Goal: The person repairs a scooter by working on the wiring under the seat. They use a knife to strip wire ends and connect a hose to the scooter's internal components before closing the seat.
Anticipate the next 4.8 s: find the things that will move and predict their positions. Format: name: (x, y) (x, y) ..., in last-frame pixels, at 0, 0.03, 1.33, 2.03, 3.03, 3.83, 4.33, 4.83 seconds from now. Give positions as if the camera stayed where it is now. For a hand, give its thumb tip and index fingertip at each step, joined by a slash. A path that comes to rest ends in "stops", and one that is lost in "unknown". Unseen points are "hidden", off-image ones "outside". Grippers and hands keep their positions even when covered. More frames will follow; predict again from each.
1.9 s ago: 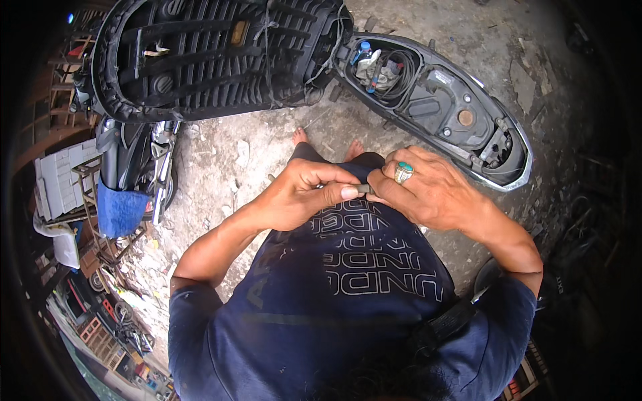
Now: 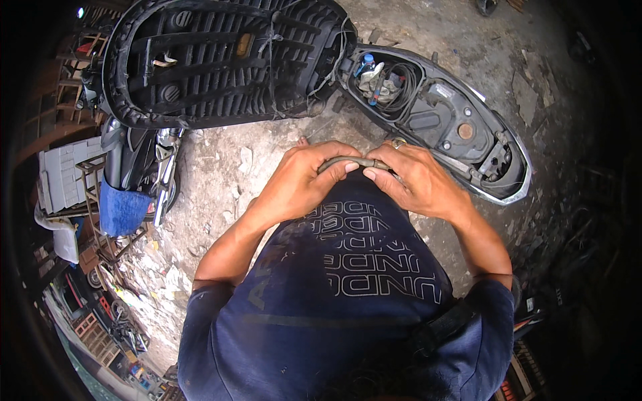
short tan rubber hose: (339, 159) (339, 159) (339, 16) outside outside outside outside outside
brass valve with red lever: (379, 164) (379, 164) (375, 124) (400, 35) (409, 37) (420, 30) (416, 45) (411, 49)
left hand: (353, 165)/(355, 158) (350, 163)/(352, 154) outside/(364, 11) outside unknown
right hand: (372, 176)/(374, 160) (373, 174)/(375, 159) (385, 98)/(360, 111) (417, 12)/(379, 23) (436, 25)/(390, 12) (409, 38)/(388, 11) (397, 54)/(388, 20) (443, 50)/(415, 31)

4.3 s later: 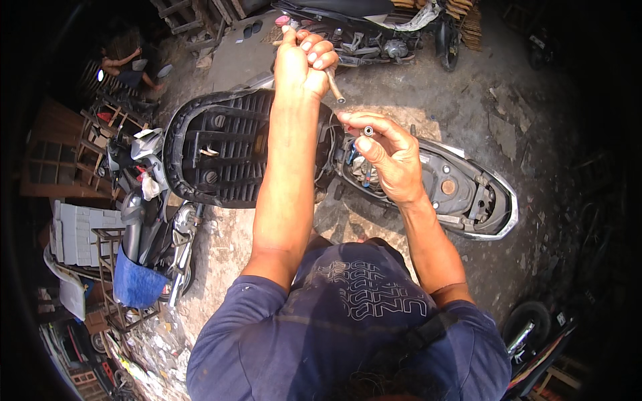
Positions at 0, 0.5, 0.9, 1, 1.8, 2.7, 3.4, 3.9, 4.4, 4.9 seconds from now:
short tan rubber hose: (319, 62) (311, 81) (315, 85) (317, 86) (321, 97) (332, 101) (331, 99) (331, 103) (329, 102) (350, 128)
brass valve with red lever: (368, 132) (370, 134) (364, 143) (363, 146) (380, 149) hidden (381, 146) (380, 149) (383, 151) (377, 179)
left hand: (283, 27)/(301, 36) (280, 49)/(297, 57) (283, 55)/(299, 65) (283, 56)/(300, 65) (288, 64)/(312, 75) (306, 68)/(323, 78) (302, 66)/(321, 76) unknown
right hand: (357, 142)/(350, 121) (389, 129)/(371, 121) (379, 136)/(366, 130) (374, 137)/(362, 133) (356, 142)/(352, 145) (363, 135)/(354, 141) (358, 140)/(357, 140) (359, 142)/(357, 142) (361, 145)/(359, 144) (387, 160)/(385, 165)

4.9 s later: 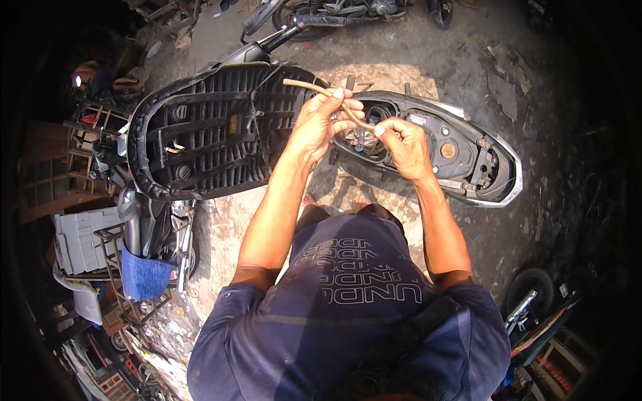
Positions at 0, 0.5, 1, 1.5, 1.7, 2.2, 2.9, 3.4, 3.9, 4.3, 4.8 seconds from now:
short tan rubber hose: (332, 95) (313, 139) (310, 161) (319, 164) (326, 173) (316, 209) (295, 234) (343, 237) (471, 262) (494, 225) (364, 202)
black hinged scooter seat: (216, 130) (216, 130) (216, 130) (216, 130) (216, 130) (216, 130) (216, 130) (223, 123) (421, 165) (424, 149) (427, 146)
left hand: (337, 90)/(349, 94) (316, 131)/(322, 133) (315, 157)/(320, 159) (319, 150)/(324, 149) (315, 155)/(320, 153) (306, 186)/(310, 189) (289, 213)/(293, 209) (266, 190)/(248, 173) (339, 242)/(341, 207) (288, 273)/(285, 269) (265, 258)/(257, 265)
right hand: (377, 129)/(375, 134) (370, 155)/(368, 151) (361, 144)/(358, 147) (346, 179)/(341, 185) (362, 183)/(354, 187) (333, 223)/(332, 224) (307, 253)/(308, 254) (345, 245)/(340, 247) (466, 262)/(464, 256) (491, 222)/(488, 220) (359, 214)/(361, 213)

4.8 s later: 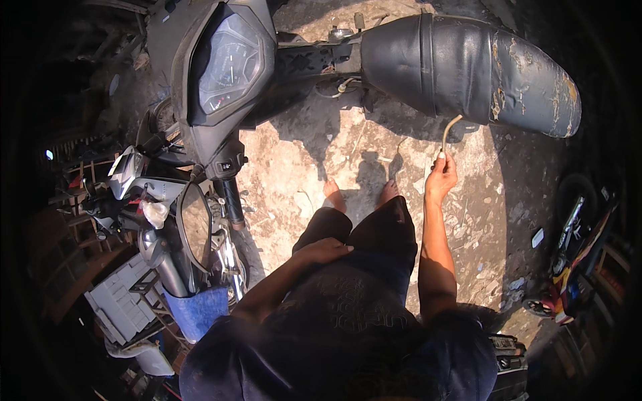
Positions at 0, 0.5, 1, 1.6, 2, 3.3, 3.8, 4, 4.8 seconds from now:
short tan rubber hose: (444, 140) (338, 134) (326, 94) (327, 94) (330, 98) (333, 95) (332, 97) (332, 98) (328, 98)
grey hose with fuel filter: (331, 96) (331, 96) (331, 96) (330, 101) (338, 102) hidden hidden hidden (304, 81)
left hand: (352, 245)/(341, 256) (329, 122)/(332, 122) (320, 89)/(321, 86) (313, 89)/(315, 87) (315, 88)/(318, 87) (316, 81)/(319, 78) (313, 80)/(318, 78) (311, 79)/(317, 78) (296, 79)/(306, 77)
right hand: (445, 155)/(443, 153) (353, 141)/(352, 136) (340, 97)/(342, 94) (336, 89)/(336, 87) (339, 91)/(341, 93) (329, 93)/(327, 97) (328, 92)/(324, 96) (328, 94)/(325, 98) (334, 102)/(331, 99)

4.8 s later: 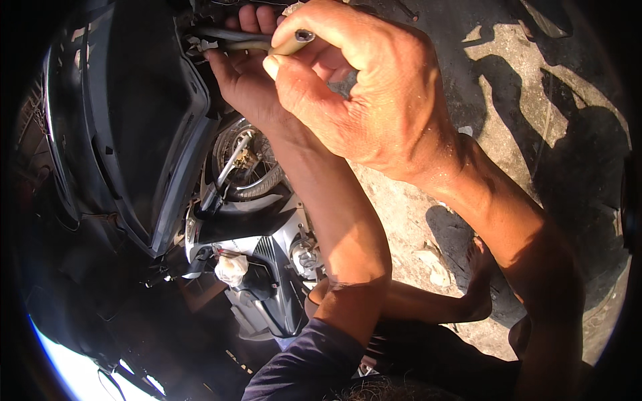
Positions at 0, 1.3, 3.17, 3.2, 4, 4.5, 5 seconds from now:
short tan rubber hose: (263, 46) (505, 143) stops
grey hose with fuel filter: (236, 35) (352, 50) (339, 50) (335, 52) (318, 50) (348, 40) (344, 38)
left hand: (207, 54)/(231, 23) (292, 47)/(308, 34) (265, 48)/(268, 46) (263, 48)/(263, 46) (246, 50)/(234, 43) (239, 26)/(253, 1) (247, 11)/outside
right hand: (291, 40)/(292, 33) (345, 15)/(362, 20) outside outside outside outside outside

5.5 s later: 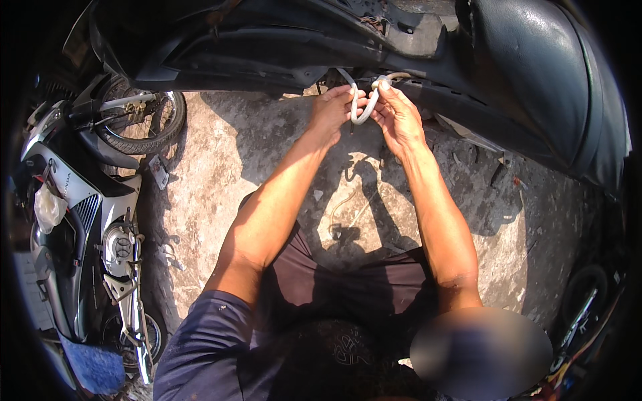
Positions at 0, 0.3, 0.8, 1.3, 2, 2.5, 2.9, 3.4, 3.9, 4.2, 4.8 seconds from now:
grey hose with fuel filter: (358, 120) (359, 120) (363, 123) (363, 129) (345, 120) (354, 95) (361, 90) (360, 84) (364, 91) stops
left hand: (352, 90)/(353, 87) (350, 89)/(357, 89) (350, 89)/(359, 93) (346, 93)/(353, 95) (338, 92)/(338, 87) (352, 91)/(353, 86) (363, 95)/(359, 88) (366, 100)/(368, 92) (356, 88)/(357, 87) (361, 91)/(359, 87) (361, 93)/(358, 88)
right hand: (387, 84)/(378, 86) (391, 85)/(381, 86) (394, 90)/(385, 90) (394, 95)/(385, 93) (373, 85)/(374, 81) (368, 81)/(370, 82) (368, 78)/(370, 78) (365, 86)/(373, 79) stops

